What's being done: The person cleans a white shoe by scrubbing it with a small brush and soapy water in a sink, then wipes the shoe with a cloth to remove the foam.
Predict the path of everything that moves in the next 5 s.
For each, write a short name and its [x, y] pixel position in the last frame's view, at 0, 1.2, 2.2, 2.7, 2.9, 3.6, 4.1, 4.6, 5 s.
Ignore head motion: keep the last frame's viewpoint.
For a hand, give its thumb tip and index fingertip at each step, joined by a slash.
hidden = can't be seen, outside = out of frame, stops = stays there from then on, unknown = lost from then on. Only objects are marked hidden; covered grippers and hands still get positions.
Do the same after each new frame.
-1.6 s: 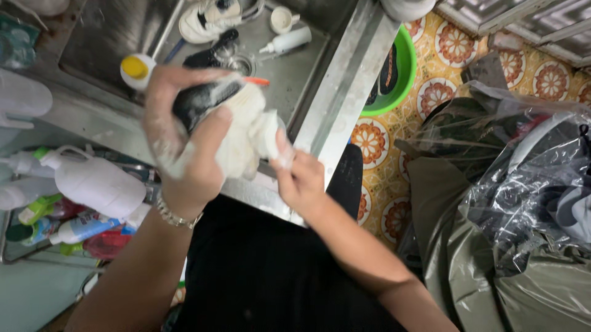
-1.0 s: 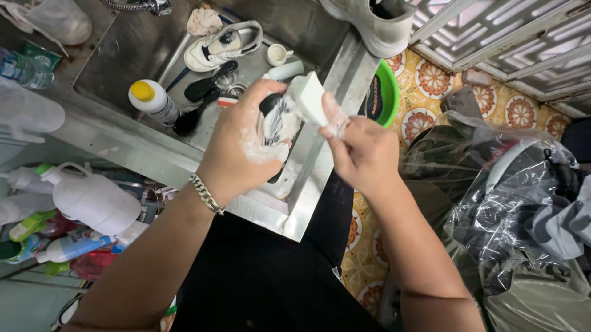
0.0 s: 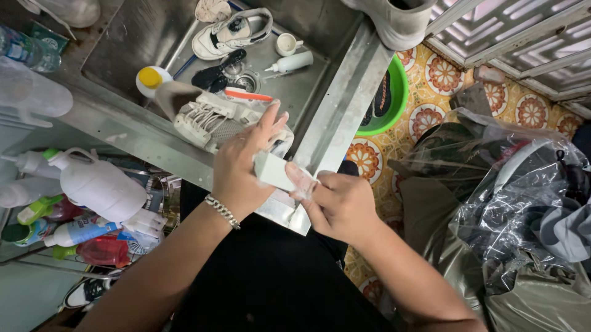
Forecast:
cream-white sneaker: [212, 120] [258, 132] [237, 148] [207, 177] [194, 184] [214, 184] [231, 154] [233, 152] [239, 151]
small white scrubbing brush: [277, 172] [287, 147] [276, 134] [268, 147] [255, 159] [270, 153] [260, 214] [276, 208] [280, 204]
left hand: [281, 160]/[275, 101] [289, 168]/[267, 105] [267, 158]/[230, 115] [234, 188]/[168, 166] [215, 201]/[150, 189] [215, 231]/[193, 206] [243, 209]/[235, 185] [247, 211]/[247, 181] [253, 211]/[253, 190]
right hand: [302, 197]/[292, 171] [312, 167]/[306, 161] [292, 166]/[282, 153] [274, 166]/[272, 166] [268, 184]/[267, 166] [289, 178]/[286, 175] [279, 223]/[276, 211] [294, 221]/[292, 217] [303, 209]/[291, 200]

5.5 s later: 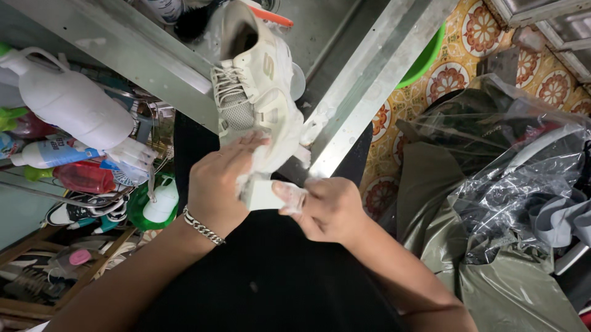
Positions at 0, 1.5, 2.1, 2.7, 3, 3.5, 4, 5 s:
cream-white sneaker: [256, 92] [244, 101] [247, 111] [248, 112] [250, 114] [252, 116] [252, 112] [253, 117]
small white scrubbing brush: [267, 195] [260, 164] [279, 127] [274, 115] [274, 108] [294, 91] [267, 123] [308, 104]
left hand: [258, 163]/[260, 151] [236, 174]/[232, 155] [235, 176]/[234, 155] [226, 184]/[222, 172] [227, 186]/[221, 175] [226, 184]/[223, 173] [224, 183]/[227, 165] [229, 183]/[228, 156]
right hand: [292, 210]/[285, 193] [279, 180]/[271, 161] [302, 146]/[308, 149] [305, 133]/[321, 142] [308, 131]/[318, 133] [319, 108]/[321, 122] [313, 134]/[286, 124] [319, 121]/[343, 130]

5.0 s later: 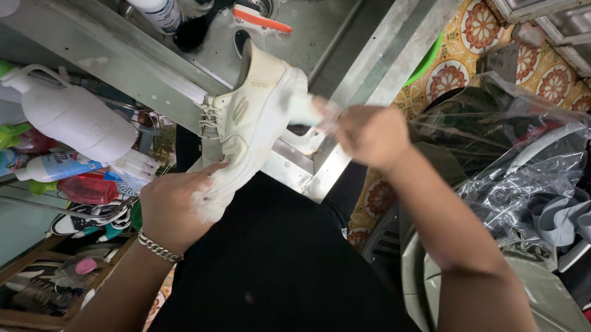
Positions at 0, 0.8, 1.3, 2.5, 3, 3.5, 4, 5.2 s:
cream-white sneaker: [249, 124] [250, 118] [248, 116] [249, 105] [200, 95] [174, 110] [207, 138] [232, 136]
small white scrubbing brush: [305, 110] [273, 157] [275, 156] [254, 167] [278, 155] [300, 144] [322, 133] [324, 120]
left hand: [227, 191]/[226, 165] [231, 188]/[230, 162] [232, 188]/[234, 158] [233, 185]/[227, 169] [130, 147]/[166, 103] [217, 106]/[217, 68] [267, 136]/[295, 71] [301, 161]/[317, 86]
right hand: [316, 126]/[341, 135] [296, 171]/[286, 155] [295, 169]/[285, 154] [277, 188]/[273, 167] [303, 93]/[305, 93] [302, 106]/[300, 104] [328, 161]/[331, 142] [323, 142]/[327, 149]

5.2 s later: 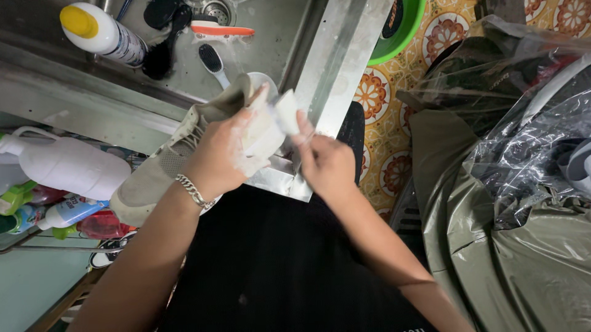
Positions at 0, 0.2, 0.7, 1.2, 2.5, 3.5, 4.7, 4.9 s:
cream-white sneaker: [189, 152] [193, 149] [198, 146] [202, 144] [226, 124] [194, 142] [205, 90] [200, 97]
small white scrubbing brush: [287, 113] [266, 146] [289, 131] [294, 117] [295, 91] [300, 89] [274, 74] [249, 81]
left hand: [269, 160]/[260, 84] [264, 147]/[262, 81] [269, 149]/[277, 90] [270, 149]/[276, 98] [270, 147]/[232, 145] [257, 170]/[272, 159] [201, 138]/[213, 136] [193, 171]/[195, 169]
right hand: [292, 136]/[298, 142] [280, 172]/[278, 156] [295, 155]/[297, 158] [301, 143]/[303, 123] [296, 137]/[307, 106] [306, 130]/[306, 136] [291, 101]/[293, 80] [266, 90]/[267, 85]

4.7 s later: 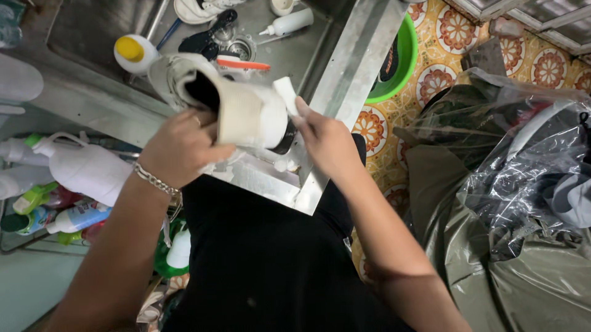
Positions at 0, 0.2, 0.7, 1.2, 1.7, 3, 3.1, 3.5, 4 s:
cream-white sneaker: [226, 106] [219, 112] [185, 124] [221, 113] [220, 107] [231, 110] [233, 110] stops
small white scrubbing brush: [287, 97] [262, 102] [273, 119] [289, 144] [290, 161] [298, 161] [296, 165] [307, 149] [302, 151]
left hand: [218, 148]/[229, 147] [206, 178]/[208, 177] [208, 200]/[165, 194] [262, 183]/[238, 154] [277, 170]/[255, 142] [286, 163]/[266, 124] [284, 160]/[266, 129] [281, 170]/[269, 137] [274, 183]/[264, 154]
right hand: [301, 121]/[303, 103] [277, 111]/[277, 107] [272, 118]/[270, 114] [307, 169]/[296, 142] [304, 181]/[301, 163] [311, 179]/[311, 169] [313, 180]/[307, 169] [318, 168]/[317, 163] [313, 170]/[312, 148]

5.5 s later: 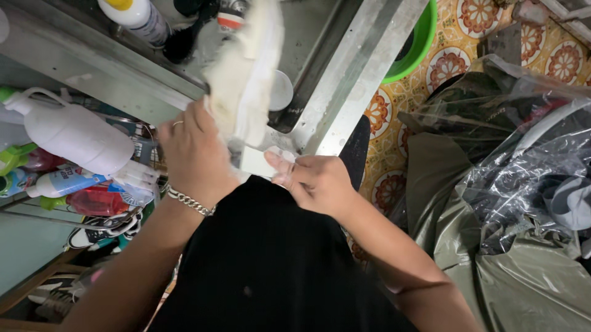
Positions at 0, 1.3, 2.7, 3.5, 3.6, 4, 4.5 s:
cream-white sneaker: [245, 78] [281, 96] [280, 97] [278, 101] [279, 100] [273, 100] [281, 115]
small white scrubbing brush: [258, 162] [289, 129] [275, 152] [284, 146] [278, 154] [297, 125] [292, 142]
left hand: [243, 143]/[201, 92] [255, 152]/[259, 105] [258, 157]/[251, 102] [249, 162]/[247, 102] [249, 161]/[247, 102] [247, 165]/[240, 102] [244, 172]/[256, 130]
right hand: [283, 181]/[277, 164] [299, 145]/[298, 143] [295, 174]/[292, 154] [299, 171]/[300, 173] [301, 171]/[300, 166] [307, 147]/[306, 133] [302, 159]/[302, 133]

